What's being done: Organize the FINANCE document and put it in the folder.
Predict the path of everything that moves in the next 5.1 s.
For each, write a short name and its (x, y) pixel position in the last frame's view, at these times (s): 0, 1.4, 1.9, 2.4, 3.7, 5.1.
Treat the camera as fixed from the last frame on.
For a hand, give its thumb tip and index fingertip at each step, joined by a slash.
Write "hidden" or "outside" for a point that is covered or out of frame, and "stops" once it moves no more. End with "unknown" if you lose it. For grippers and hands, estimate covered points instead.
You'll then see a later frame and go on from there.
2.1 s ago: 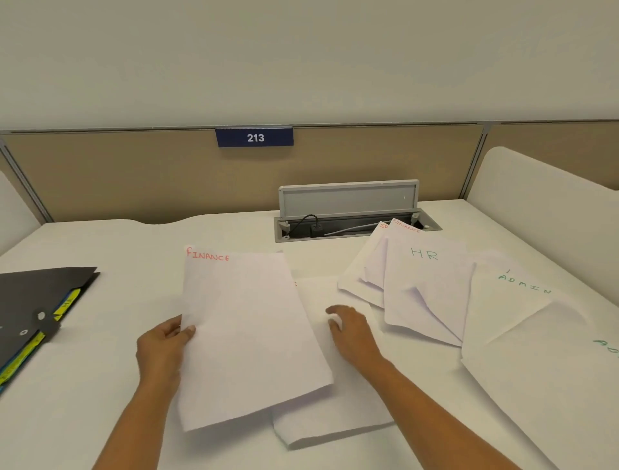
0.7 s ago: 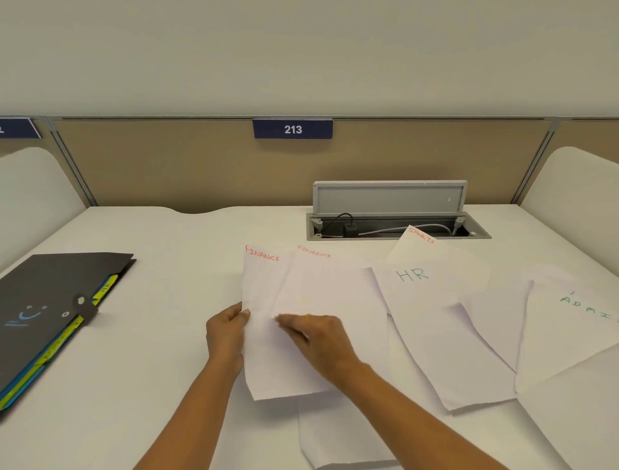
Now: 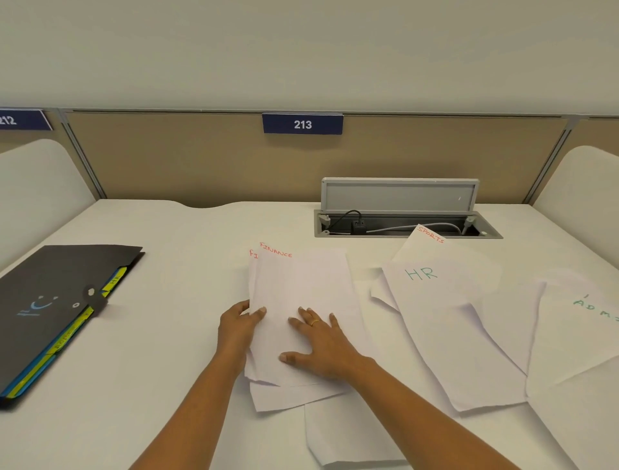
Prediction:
white FINANCE sheet: (305, 315) (225, 264) (221, 271) (203, 271) (157, 298) (158, 283)
left hand: (262, 309)/(258, 301) (202, 284)/(192, 271) (204, 291)/(185, 286) (173, 289)/(172, 289) (87, 307)/(57, 310) (60, 318)/(62, 276)
right hand: (281, 351)/(291, 312) (269, 268)/(278, 258) (262, 287)/(270, 272) (257, 281)/(256, 278) (200, 291)/(197, 293) (207, 283)/(203, 276)

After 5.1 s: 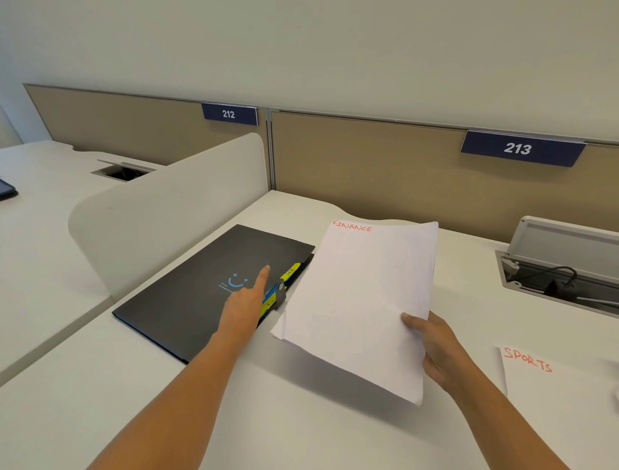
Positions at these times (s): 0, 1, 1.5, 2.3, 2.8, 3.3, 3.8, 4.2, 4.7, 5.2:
white FINANCE sheet: (363, 302) (355, 312) (365, 305) (309, 311) (272, 295) (259, 310) (260, 308) (286, 270) (277, 268) (281, 274)
black expanding folder: (215, 286) (210, 288) (209, 286) (189, 292) (193, 288) (193, 290) (216, 290) (220, 283) (205, 280) (215, 277)
left hand: (251, 298)/(260, 260) (242, 275)/(244, 262) (239, 263)/(251, 246) (244, 259)/(247, 240) (244, 261)/(256, 256) (249, 258)/(256, 252) (247, 269)/(263, 238) (257, 274)/(266, 242) (251, 266)/(257, 233) (261, 287)/(267, 259)
right hand: (400, 314)/(394, 304) (390, 322)/(383, 310) (397, 318)/(391, 306) (356, 314)/(348, 310) (305, 300)/(300, 288) (305, 344)/(280, 299) (270, 300)/(256, 292) (247, 301)/(242, 280) (263, 304)/(258, 288) (278, 307)/(268, 285)

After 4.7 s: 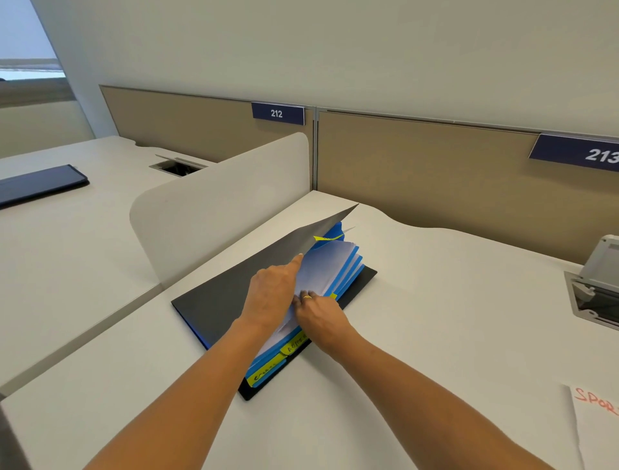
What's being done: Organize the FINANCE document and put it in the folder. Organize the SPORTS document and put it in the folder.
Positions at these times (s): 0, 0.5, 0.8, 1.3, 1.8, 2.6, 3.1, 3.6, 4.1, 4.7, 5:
white SPORTS sheet: (598, 431) (598, 431) (598, 431) (598, 431) outside outside outside outside outside outside outside
white SPORTS sheet: hidden hidden hidden outside outside outside outside (566, 420) (524, 413) (493, 376) (503, 335)
left hand: (293, 268)/(301, 235) (300, 289)/(308, 262) (302, 302)/(304, 290) (337, 346)/(321, 322) (493, 457)/(462, 405) outside/(515, 420) outside/(498, 403) (518, 435)/(492, 395) (546, 450)/(498, 391) (508, 416)/(497, 380) (509, 382)/(500, 339)
right hand: (301, 306)/(296, 290) (316, 311)/(307, 288) (331, 341)/(317, 318) (384, 372)/(377, 337) outside outside outside outside outside/(557, 445) outside outside

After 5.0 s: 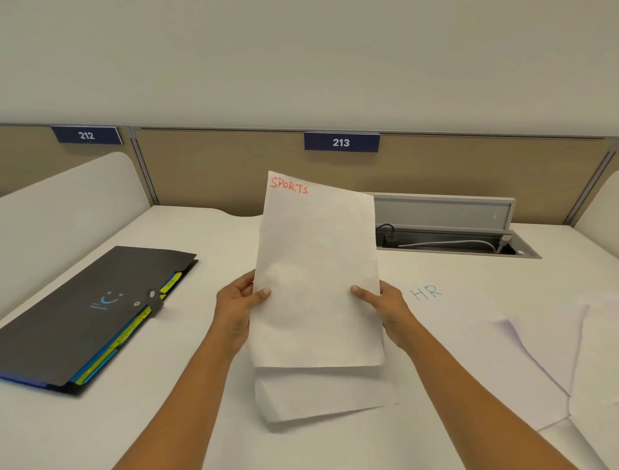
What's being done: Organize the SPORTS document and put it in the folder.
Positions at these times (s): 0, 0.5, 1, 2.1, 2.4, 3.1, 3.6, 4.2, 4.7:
white SPORTS sheet: (317, 276) (315, 270) (316, 268) (259, 316) (250, 320) (253, 319) (248, 322) (241, 312) (209, 305)
black expanding folder: (92, 310) (92, 310) (92, 310) (92, 310) (92, 310) (92, 310) (89, 311) (85, 310) (71, 308)
left hand: (271, 293)/(267, 270) (281, 281)/(273, 270) (281, 288)/(275, 283) (138, 323)/(142, 316) (99, 325)/(98, 319) (112, 346)/(96, 322) (99, 351)/(99, 325) (87, 330)/(86, 309) (69, 330)/(80, 288)
right hand: (350, 286)/(354, 281) (339, 276)/(345, 267) (334, 289)/(341, 278) (276, 309)/(271, 300) (262, 312)/(258, 303) (255, 311)/(255, 304) (252, 315)/(251, 308) (249, 309)/(243, 302) (222, 294)/(211, 290)

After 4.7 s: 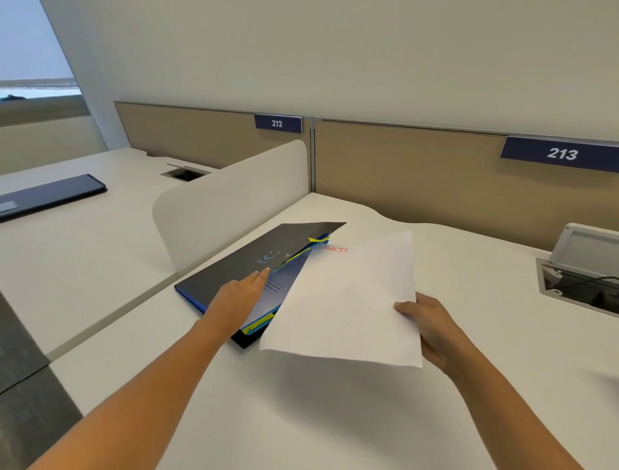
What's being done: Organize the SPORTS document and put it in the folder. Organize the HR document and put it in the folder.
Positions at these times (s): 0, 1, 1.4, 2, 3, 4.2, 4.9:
white SPORTS sheet: (348, 303) (299, 291) (301, 291) (291, 279) (290, 277) (291, 289) hidden
black expanding folder: (251, 271) (258, 261) (262, 259) (268, 262) (273, 260) (281, 260) (586, 355)
left hand: (252, 292)/(266, 258) (237, 282)/(260, 261) (230, 290)/(256, 267) (233, 308)/(258, 277) (240, 310)/(260, 276) (249, 338)/(266, 301) (298, 332)/(297, 308)
right hand: (395, 308)/(382, 299) (322, 280)/(333, 269) (357, 310)/(340, 297) (312, 299)/(310, 300) (306, 311)/(302, 306) (321, 339)/(313, 330) (341, 360)/(326, 334)

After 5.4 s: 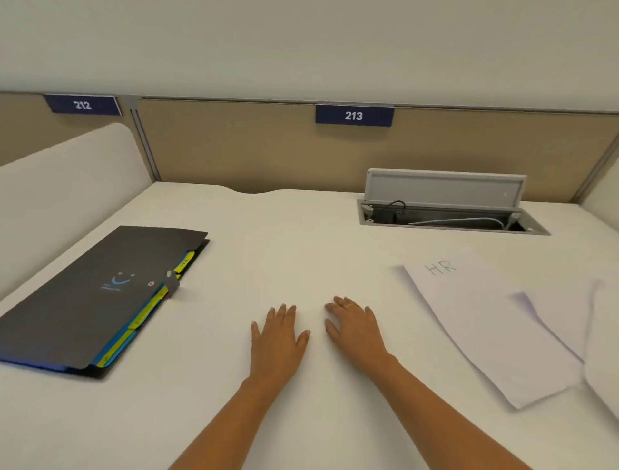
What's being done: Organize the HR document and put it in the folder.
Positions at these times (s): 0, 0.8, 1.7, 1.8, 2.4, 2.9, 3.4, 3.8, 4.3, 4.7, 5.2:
white HR sheet: (488, 325) (471, 323) (429, 320) (416, 318) (416, 318) (416, 318) (416, 318) (394, 372) (395, 353) hidden hidden
white HR sheet: (563, 312) (563, 312) (563, 312) (563, 312) (556, 304) (477, 294) (431, 297) (417, 298) (424, 254) (439, 233) (430, 242)
left hand: (305, 324)/(291, 299) (446, 339)/(419, 307) (397, 319)/(383, 293) (385, 317)/(373, 293) (372, 316)/(362, 292) (361, 308)/(356, 290) (369, 287)/(352, 281) (369, 288)/(343, 278) (370, 255)/(369, 246) (385, 253)/(376, 236) (369, 260)/(373, 261)
right hand: (327, 315)/(326, 297) (455, 340)/(466, 321) (484, 319)/(491, 302) (485, 316)/(491, 299) (506, 311)/(497, 322) (422, 319)/(419, 330) (448, 299)/(461, 287) (421, 312)/(451, 287) (440, 264)/(449, 257) (441, 250)/(446, 245) (435, 264)/(440, 266)

